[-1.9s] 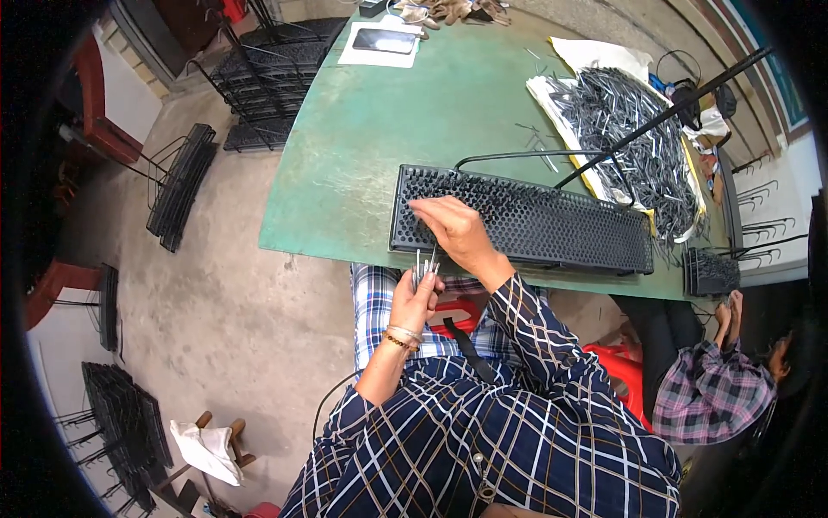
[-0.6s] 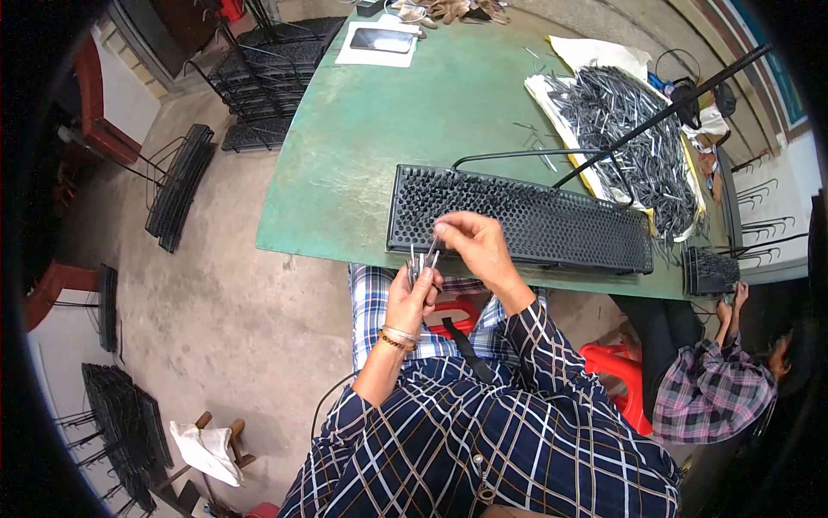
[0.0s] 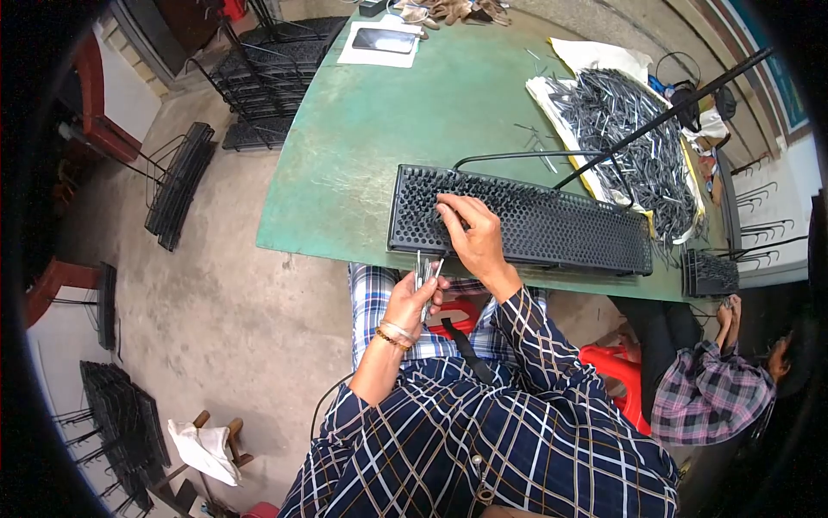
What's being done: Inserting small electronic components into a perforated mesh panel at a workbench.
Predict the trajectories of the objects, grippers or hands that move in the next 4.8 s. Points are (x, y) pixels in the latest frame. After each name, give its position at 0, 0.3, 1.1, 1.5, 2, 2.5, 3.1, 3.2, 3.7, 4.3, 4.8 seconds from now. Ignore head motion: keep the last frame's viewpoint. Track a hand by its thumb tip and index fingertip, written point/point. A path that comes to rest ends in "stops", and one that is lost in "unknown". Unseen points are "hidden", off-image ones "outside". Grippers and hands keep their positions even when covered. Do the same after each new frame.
bunch of thin silver pins: (427, 276) (426, 277) (428, 280) (427, 279) (425, 278) (423, 277) (410, 274) (408, 270) (409, 278) stops
left hand: (434, 278)/(439, 268) (435, 279)/(439, 269) (436, 279)/(439, 270) (436, 278)/(440, 269) (434, 280)/(438, 269) (430, 278)/(434, 268) (418, 276)/(423, 265) (416, 273)/(421, 263) (416, 279)/(423, 268) stops
right hand: (444, 209)/(443, 198) (436, 219)/(434, 205) (437, 218)/(439, 214) (434, 221)/(437, 214) (424, 215)/(423, 209) (425, 223)/(422, 214) (418, 246)/(421, 241) (416, 252)/(419, 254) (410, 209)/(410, 202) (401, 223)/(405, 211) (404, 227)/(408, 216)

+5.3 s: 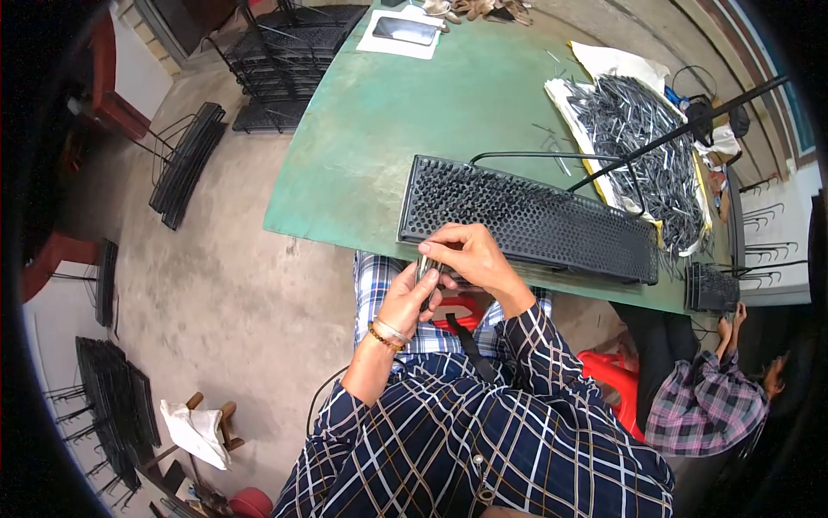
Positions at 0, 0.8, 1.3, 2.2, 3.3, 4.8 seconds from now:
left hand: (433, 268)/(442, 265) (433, 268)/(444, 266) (433, 272)/(443, 268) (445, 273)/(452, 264) (431, 262)/(431, 260) (436, 288)/(441, 284)
right hand: (426, 248)/(427, 249) (448, 203)/(449, 197) (431, 214)/(433, 207) (447, 240)/(445, 245) (456, 211)/(456, 206) (453, 219)/(448, 207)

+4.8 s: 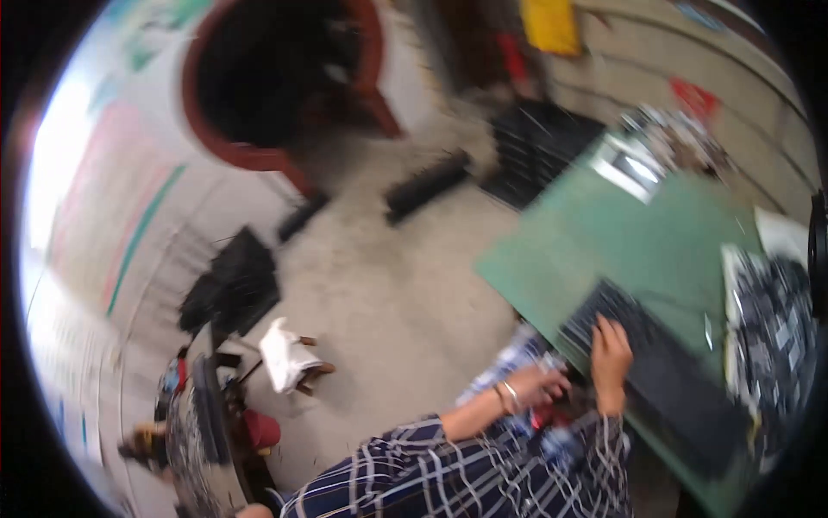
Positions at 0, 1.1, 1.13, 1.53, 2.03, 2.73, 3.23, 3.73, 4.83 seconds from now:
bunch of thin silver pins: (552, 366) (572, 357) (572, 357) (571, 362) (573, 364) (566, 359) (565, 358) (564, 359) (557, 351)
left hand: (560, 375)/(565, 377) (579, 363)/(586, 366) (579, 362)/(586, 366) (577, 368)/(584, 371) (578, 369)/(585, 372) (574, 364)/(582, 366) (571, 365)/(578, 363) (570, 366)/(577, 362) (564, 354)/(573, 357)
right hand: (600, 331)/(602, 320) (623, 325)/(624, 321) (623, 323)/(624, 319) (609, 330)/(611, 323) (608, 332)/(612, 325) (599, 335)/(600, 335) (601, 319)/(606, 316) (595, 324)/(601, 321) (592, 319)/(591, 317)

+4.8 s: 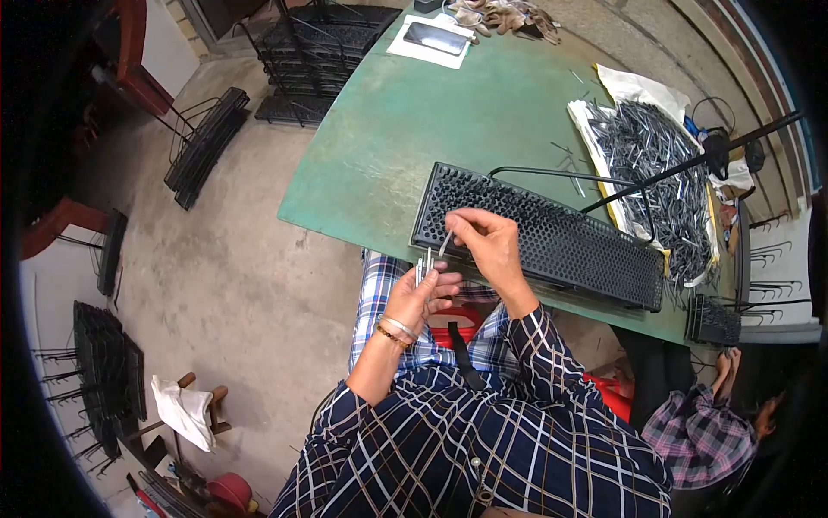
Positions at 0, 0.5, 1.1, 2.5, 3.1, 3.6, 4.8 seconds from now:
right hand: (453, 221)/(449, 218) (436, 212)/(437, 204) (427, 228)/(431, 219) (448, 224)/(454, 216) (444, 230)/(446, 219) (443, 233)/(439, 220) (452, 249)/(452, 244)

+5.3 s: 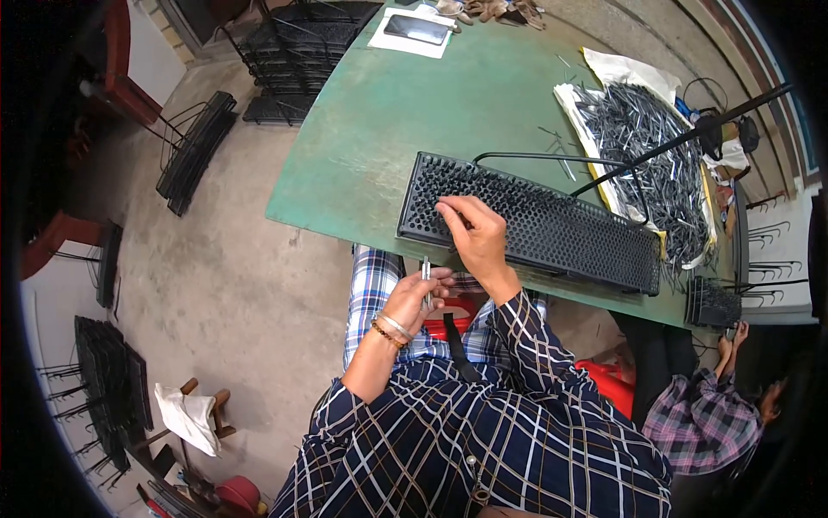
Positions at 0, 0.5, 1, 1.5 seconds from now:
bunch of thin silver pins: (426, 277) (428, 275) (432, 274) (449, 276)
left hand: (436, 277)/(448, 271) (437, 276)/(451, 272) (440, 277)/(454, 275) (455, 279)/(470, 282)
right hand: (446, 208)/(447, 200) (436, 217)/(439, 210) (435, 224)/(436, 213) (457, 262)/(456, 262)

